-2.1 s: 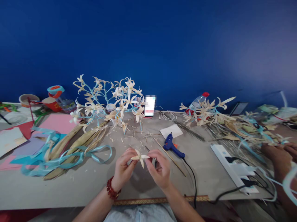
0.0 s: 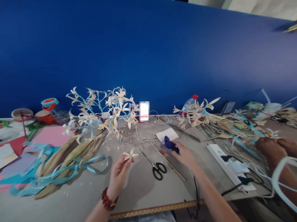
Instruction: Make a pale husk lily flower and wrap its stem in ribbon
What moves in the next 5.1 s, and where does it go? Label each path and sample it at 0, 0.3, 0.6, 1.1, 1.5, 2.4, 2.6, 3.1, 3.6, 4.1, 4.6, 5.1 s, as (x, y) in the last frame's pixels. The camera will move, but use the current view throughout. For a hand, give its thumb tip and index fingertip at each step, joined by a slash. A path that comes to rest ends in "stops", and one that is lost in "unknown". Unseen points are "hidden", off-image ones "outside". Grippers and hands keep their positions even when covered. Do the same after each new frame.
pale husk lily flower: (130, 155) (131, 155) (130, 153) (131, 154) (132, 154) (131, 155) (131, 155) (130, 154) (130, 154) (121, 152) (117, 151) (117, 149)
blue hot glue gun: (171, 146) (182, 138) (167, 170) (150, 177) (149, 177) (149, 178) (148, 178) (147, 178) (150, 174) (168, 147) (165, 151) (165, 151)
left hand: (130, 160)/(133, 163) (130, 160)/(133, 162) (130, 160)/(132, 162) (130, 161)/(133, 162) (131, 161)/(133, 163) (131, 162)/(133, 164) (131, 161)/(133, 164) (130, 162)/(132, 163) (129, 161)/(130, 164) (123, 159)/(124, 161) (119, 158)/(120, 157) (118, 158)/(119, 157)
right hand: (173, 150)/(171, 144) (179, 140)/(177, 141) (161, 173)/(159, 167) (151, 181)/(149, 175) (150, 181)/(148, 175) (151, 180)/(149, 177) (150, 181)/(149, 177) (149, 181)/(149, 178) (153, 177)/(151, 170) (170, 152)/(171, 147) (150, 138)/(150, 138) (128, 134)/(129, 130)

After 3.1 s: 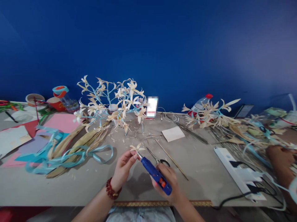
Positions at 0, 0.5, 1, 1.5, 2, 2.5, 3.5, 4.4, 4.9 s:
pale husk lily flower: (137, 149) (136, 149) (128, 145) (124, 144) (124, 142) (128, 144) (135, 148) (139, 151) (141, 150)
blue hot glue gun: (155, 175) (159, 171) (175, 145) (175, 149) stops
small pale husk piece: hidden hidden hidden hidden hidden (141, 145) (143, 157) hidden hidden
left hand: (136, 156)/(138, 157) (136, 155)/(136, 158) (130, 152)/(131, 154) (126, 151)/(126, 150) (125, 150)/(126, 149) (130, 152)/(131, 152) (136, 155)/(137, 158) (140, 158)/(140, 161) (140, 156)/(141, 159)
right hand: (154, 176)/(154, 174) (159, 173)/(157, 167) (176, 151)/(177, 146) (157, 134)/(156, 135) (134, 128)/(135, 125) (144, 142)/(142, 143) (148, 157)/(144, 157) (146, 159)/(145, 158) (148, 157)/(147, 158)

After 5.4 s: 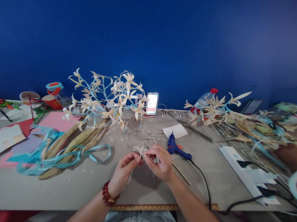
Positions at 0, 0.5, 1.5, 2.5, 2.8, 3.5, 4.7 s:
pale husk lily flower: (141, 152) (142, 152) (141, 158) (141, 160) (142, 160) (142, 164) (141, 169)
left hand: (140, 158)/(140, 162) (140, 159)/(141, 163) (140, 161)/(144, 164) (140, 162)/(144, 167) (140, 162)/(143, 166) (140, 165)/(143, 167) (140, 169)/(145, 171)
right hand: (146, 156)/(145, 156) (146, 155)/(145, 156) (148, 162)/(150, 149) (149, 167)/(148, 166) (150, 165)/(147, 166) (147, 173)/(149, 155) (143, 171)/(140, 161)

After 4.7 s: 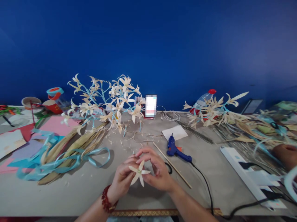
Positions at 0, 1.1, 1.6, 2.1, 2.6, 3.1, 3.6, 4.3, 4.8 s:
pale husk lily flower: (139, 172) (140, 174) (137, 168) (139, 171) (140, 172) (141, 172) (139, 168) (134, 154) (129, 150)
left hand: (138, 172)/(143, 174) (140, 173)/(143, 177) (138, 170)/(142, 171) (140, 173)/(143, 173) (140, 172)/(144, 175) (138, 172)/(142, 175) (137, 169)/(140, 173) (134, 162)/(135, 164) (131, 158)/(132, 161)
right hand: (140, 174)/(138, 164) (141, 177)/(137, 169) (140, 174)/(138, 169) (140, 174)/(139, 172) (140, 174)/(139, 173) (143, 173)/(140, 172) (142, 171)/(139, 166) (147, 157)/(145, 158) (182, 136)/(182, 149)

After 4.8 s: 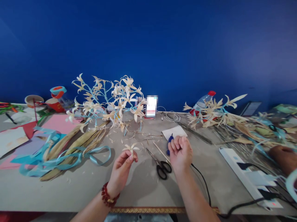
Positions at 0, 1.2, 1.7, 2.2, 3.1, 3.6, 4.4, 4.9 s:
pale husk lily flower: (131, 149) (132, 156) (130, 146) (132, 147) (133, 148) (133, 147) (132, 147) (140, 150)
left hand: (132, 156)/(133, 159) (131, 158)/(135, 161) (131, 152)/(132, 153) (132, 153)/(132, 154) (133, 155)/(133, 154) (133, 154)/(133, 155) (133, 153)/(133, 154) (138, 156)/(138, 159)
right hand: (182, 136)/(182, 148) (251, 147)/(251, 155) (160, 152)/(164, 166) (172, 150)/(176, 163) (173, 132)/(169, 132) (167, 124)/(165, 122) (152, 145)/(151, 147) (151, 157)/(146, 159)

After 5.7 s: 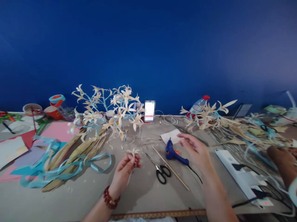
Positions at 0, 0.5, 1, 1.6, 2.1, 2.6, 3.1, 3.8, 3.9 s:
pale husk lily flower: (134, 152) (135, 160) (133, 157) (135, 160) (134, 158) (136, 157) (138, 166) (138, 169) (139, 170)
left hand: (133, 159)/(134, 162) (135, 167)/(136, 170) (135, 165)/(136, 167) (136, 166)/(138, 167) (135, 165)/(136, 167) (136, 163)/(136, 166) (137, 170)/(140, 165) (137, 171)/(138, 172) (138, 171)/(139, 172)
right hand: (182, 140)/(178, 136) (149, 157)/(144, 162) (137, 177)/(134, 157) (147, 163)/(144, 167) (144, 165)/(139, 161) (144, 164)/(142, 160) (138, 169)/(138, 171) (139, 172)/(138, 172) (140, 173)/(138, 172)

